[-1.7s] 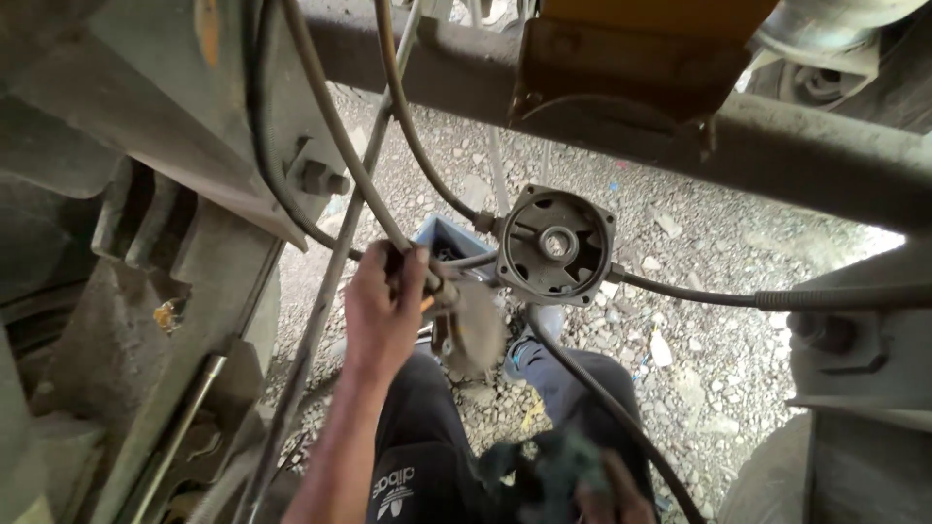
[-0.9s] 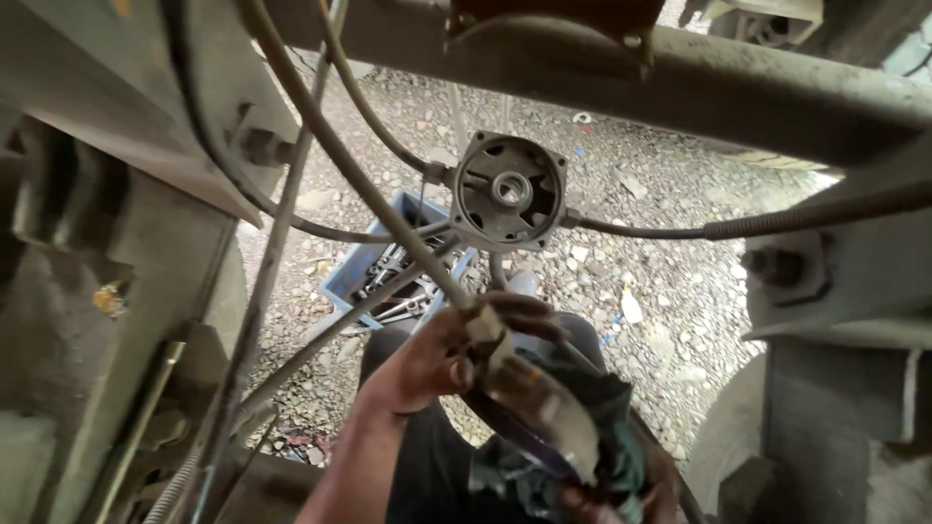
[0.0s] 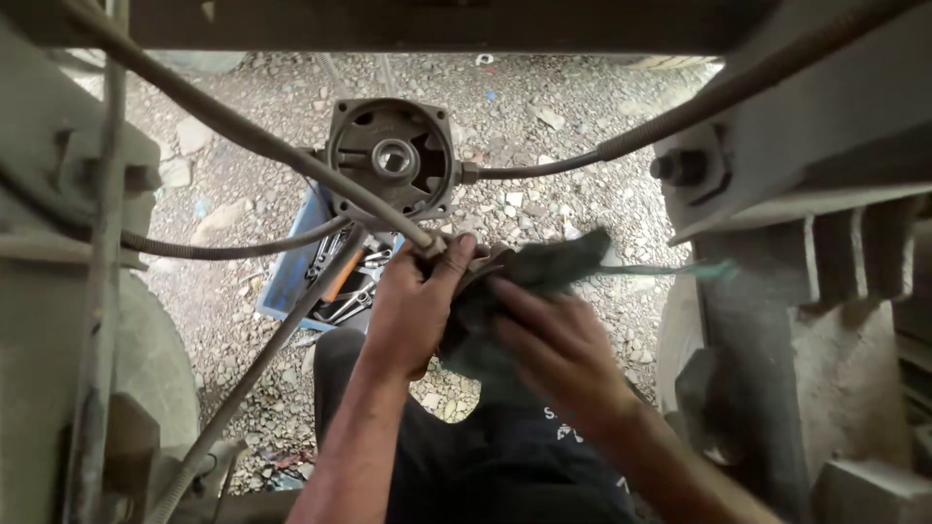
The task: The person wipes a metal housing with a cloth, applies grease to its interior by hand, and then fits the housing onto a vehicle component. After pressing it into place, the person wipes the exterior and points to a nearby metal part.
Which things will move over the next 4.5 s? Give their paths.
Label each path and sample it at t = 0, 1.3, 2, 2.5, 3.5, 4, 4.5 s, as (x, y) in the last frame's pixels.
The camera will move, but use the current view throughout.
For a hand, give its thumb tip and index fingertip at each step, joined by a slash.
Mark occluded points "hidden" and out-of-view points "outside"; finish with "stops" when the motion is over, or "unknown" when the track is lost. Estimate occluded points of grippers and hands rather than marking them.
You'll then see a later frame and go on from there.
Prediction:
round metal housing cover with attached hose: (475, 279) (483, 317) (470, 322) (481, 325) (469, 330) (493, 314) (500, 312)
dark green cloth: (521, 298) (473, 343) (477, 342) (520, 314) (598, 345) (499, 334) (467, 379)
left hand: (469, 239)/(473, 254) (467, 272)/(456, 282) (463, 285)/(447, 286) (483, 280)/(470, 288) (469, 273)/(457, 279) (488, 267)/(469, 276) (495, 272)/(475, 272)
right hand: (531, 357)/(517, 318) (480, 384)/(460, 345) (486, 344)/(467, 339) (535, 347)/(528, 335) (636, 319)/(577, 295) (511, 368)/(495, 340) (468, 369)/(459, 347)

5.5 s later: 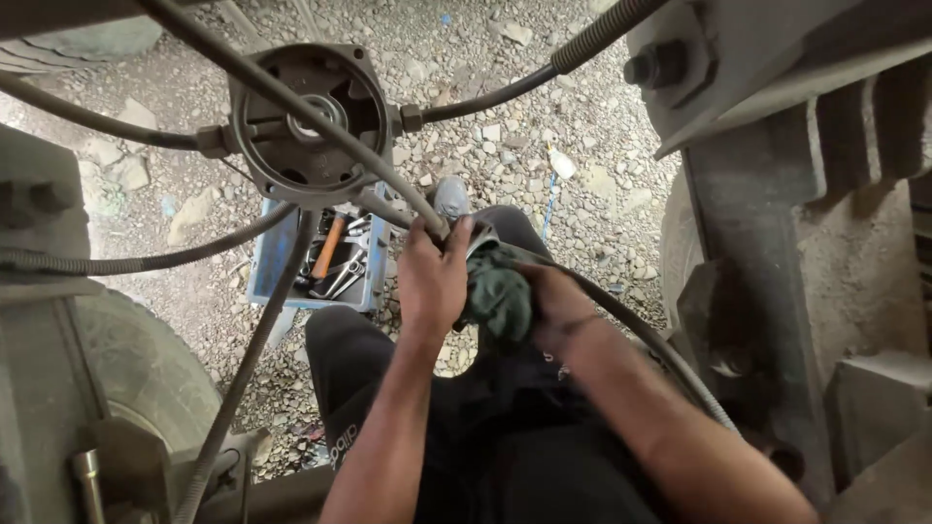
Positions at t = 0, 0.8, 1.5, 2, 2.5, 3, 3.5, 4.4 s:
round metal housing cover with attached hose: (479, 253) (480, 250) (487, 269) (485, 276) (479, 271) (481, 263) (478, 268) (482, 245)
dark green cloth: (499, 295) (500, 244) (558, 312) (508, 277) (469, 350) (482, 278) (492, 292) (494, 255)
left hand: (465, 222)/(444, 228) (476, 221)/(451, 221) (483, 232)/(457, 230) (479, 224)/(450, 222) (474, 224)/(445, 222) (468, 219)/(441, 217) (467, 236)/(447, 236) (475, 210)/(450, 209)
right hand: (518, 264)/(492, 260) (497, 255)/(505, 244) (560, 333)/(547, 324) (524, 303)/(503, 273) (468, 333)/(451, 318) (492, 322)/(464, 291) (492, 277)/(473, 272) (488, 304)/(474, 257)

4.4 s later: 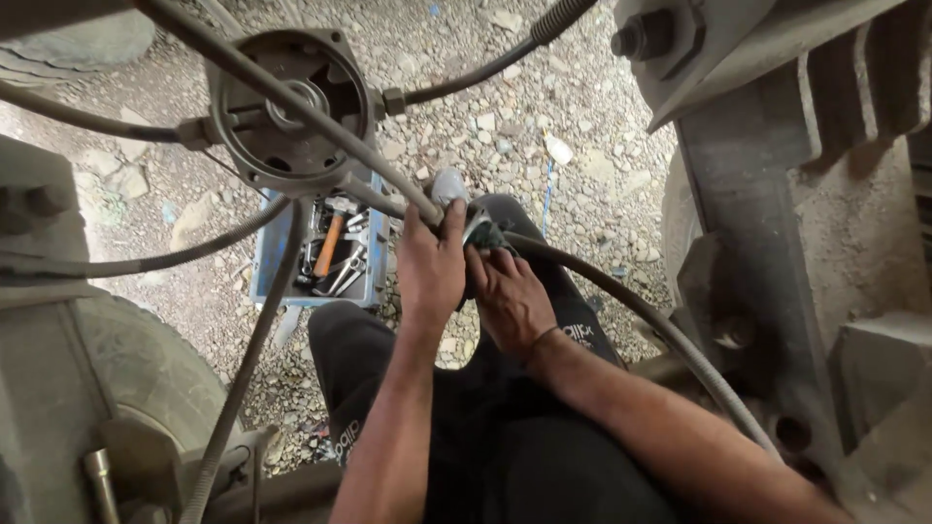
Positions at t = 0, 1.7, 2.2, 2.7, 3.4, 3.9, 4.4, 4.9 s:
round metal housing cover with attached hose: (472, 236) (487, 244) (478, 242) (479, 240) (462, 252) (450, 257) (451, 250) (453, 240)
dark green cloth: (486, 245) (486, 280) (492, 256) (472, 294) (463, 321) (570, 259) (473, 268) (464, 283)
left hand: (460, 201)/(437, 201) (471, 206)/(450, 211) (465, 210)/(444, 208) (464, 199)/(443, 199) (445, 203)/(424, 210) (437, 201)/(411, 202) (434, 201)/(410, 205) (440, 204)/(422, 210)
right hand: (483, 294)/(466, 248) (467, 247)/(458, 262) (499, 245)/(483, 242) (488, 305)/(457, 284) (456, 311)/(451, 309) (594, 242)/(570, 252) (487, 287)/(459, 269) (456, 270)/(441, 275)

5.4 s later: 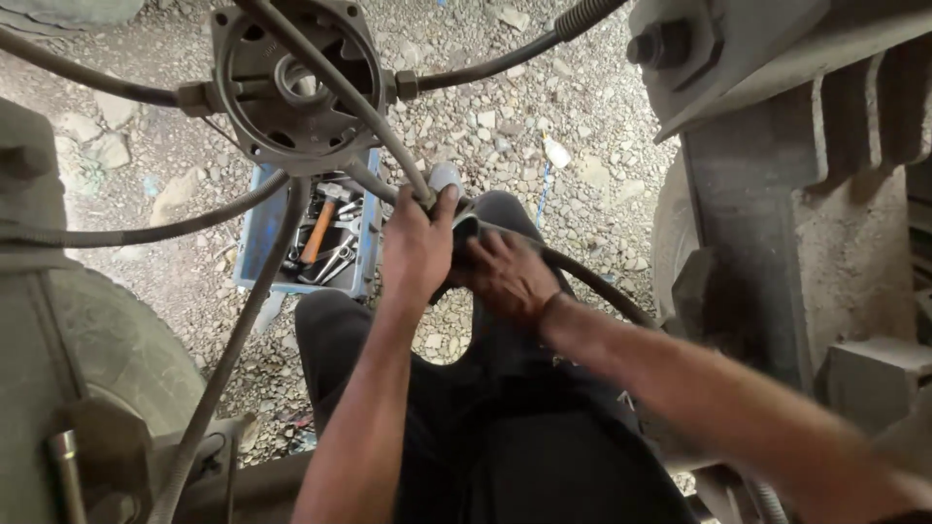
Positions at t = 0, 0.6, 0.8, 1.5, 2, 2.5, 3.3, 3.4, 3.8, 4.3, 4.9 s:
round metal housing cover with attached hose: (460, 233) (451, 232) (457, 220) (453, 229) (436, 233) (439, 251) (455, 228) (450, 228) (451, 237) (461, 238) (468, 220)
dark green cloth: (466, 259) (446, 306) (472, 254) (466, 232) (441, 297) (547, 269) (459, 235) (452, 245) (445, 287) (560, 241) (483, 226)
left hand: (451, 188)/(422, 193) (443, 189)/(417, 190) (443, 190)/(422, 194) (438, 189)/(415, 192) (426, 193)/(401, 202) (427, 200)/(407, 209) (437, 187)/(415, 193) (432, 188)/(416, 198) (433, 202)/(421, 205) (451, 184)/(426, 188) (454, 178)/(429, 176)
right hand: (493, 285)/(450, 273) (446, 261)/(433, 256) (479, 234)/(464, 229) (460, 221)/(475, 206) (430, 274)/(432, 294) (522, 257)/(530, 246) (457, 289)/(455, 278) (447, 299)/(442, 288) (443, 267)/(427, 265) (576, 219)/(562, 214) (463, 268)/(454, 228)

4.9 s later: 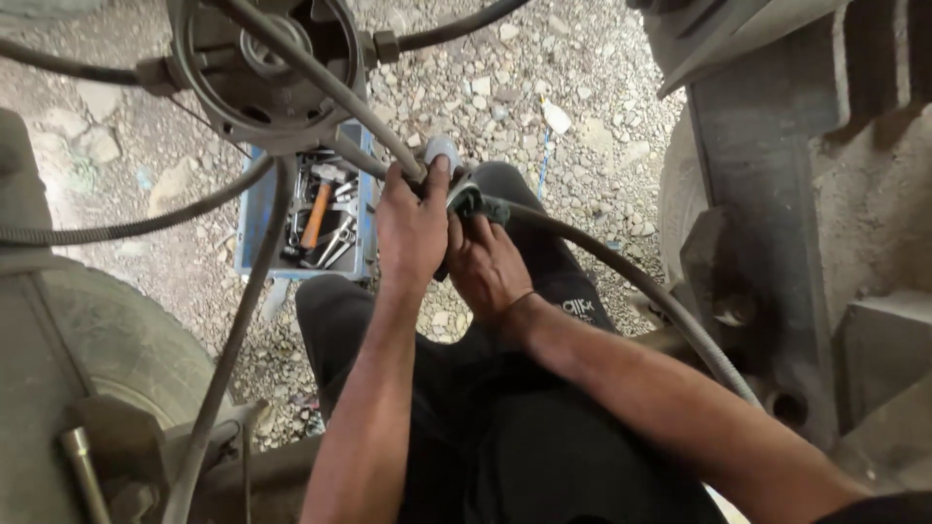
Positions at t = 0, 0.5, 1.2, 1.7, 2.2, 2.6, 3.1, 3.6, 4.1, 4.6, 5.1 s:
round metal housing cover with attached hose: (459, 204) (445, 211) (439, 221) (434, 232) (430, 231) (471, 212) (459, 213) (450, 217) (437, 211) (434, 207) (421, 213)
dark green cloth: (476, 210) (448, 255) (442, 256) (419, 302) (419, 297) (500, 214) (466, 237) (447, 256) (458, 243) (454, 208) (453, 292)
left hand: (442, 160)/(418, 158) (427, 174)/(403, 178) (425, 177)/(406, 185) (423, 182)/(403, 187) (419, 177)/(402, 188) (464, 161)/(449, 167) (445, 152)/(428, 162) (443, 158)/(422, 165) (427, 176)/(404, 174) (417, 167)/(397, 174) (409, 171)/(391, 178)
right hand: (457, 253)/(446, 212) (454, 228)/(432, 239) (468, 277)/(452, 262) (445, 296)/(421, 286) (425, 288)/(415, 281) (510, 191)/(483, 188) (485, 258)/(459, 243) (470, 271)/(450, 254) (470, 228)/(452, 239) (448, 211)/(458, 193) (438, 257)/(437, 265)

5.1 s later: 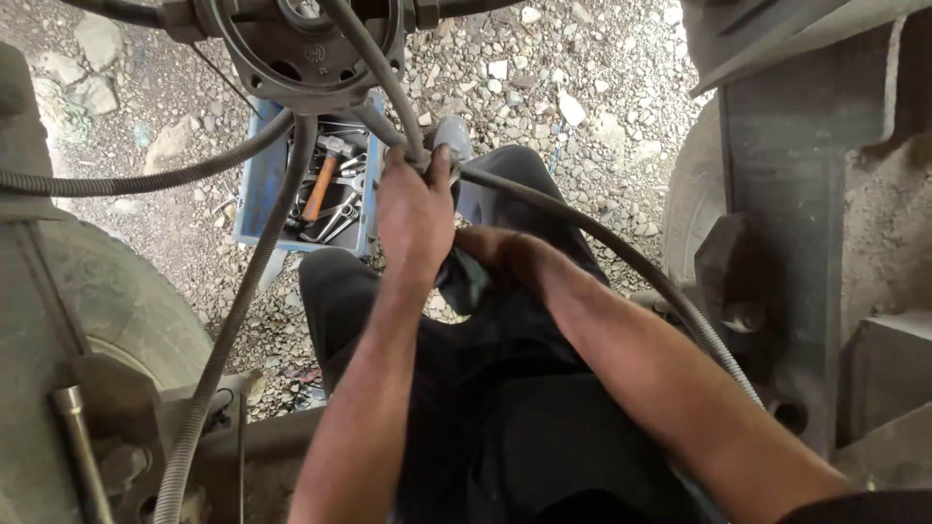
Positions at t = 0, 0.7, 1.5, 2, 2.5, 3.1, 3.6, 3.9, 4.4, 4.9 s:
round metal housing cover with attached hose: (451, 192) (459, 199) (455, 193) (453, 186) (452, 208) (468, 221) (465, 226) (474, 220) (466, 204) (472, 208)
dark green cloth: (463, 278) (480, 203) (466, 201) (475, 216) (650, 198) (628, 206) (573, 228) (528, 229) (457, 265) (467, 231)
left hand: (447, 147)/(423, 154) (449, 158)/(422, 152) (444, 149)/(419, 145) (445, 153)/(428, 157) (466, 164)/(434, 154) (475, 159)/(436, 199) (469, 164)/(426, 203) (474, 159)/(435, 194) (465, 161)/(425, 188) (460, 158)/(426, 183)
right hand: (452, 242)/(449, 249) (459, 212)/(442, 211) (465, 259)/(446, 230) (468, 223)/(452, 217) (678, 164)/(649, 159) (657, 176)/(631, 169) (575, 223)/(574, 201) (512, 263)/(484, 229) (437, 270)/(424, 256) (463, 264)/(448, 251)

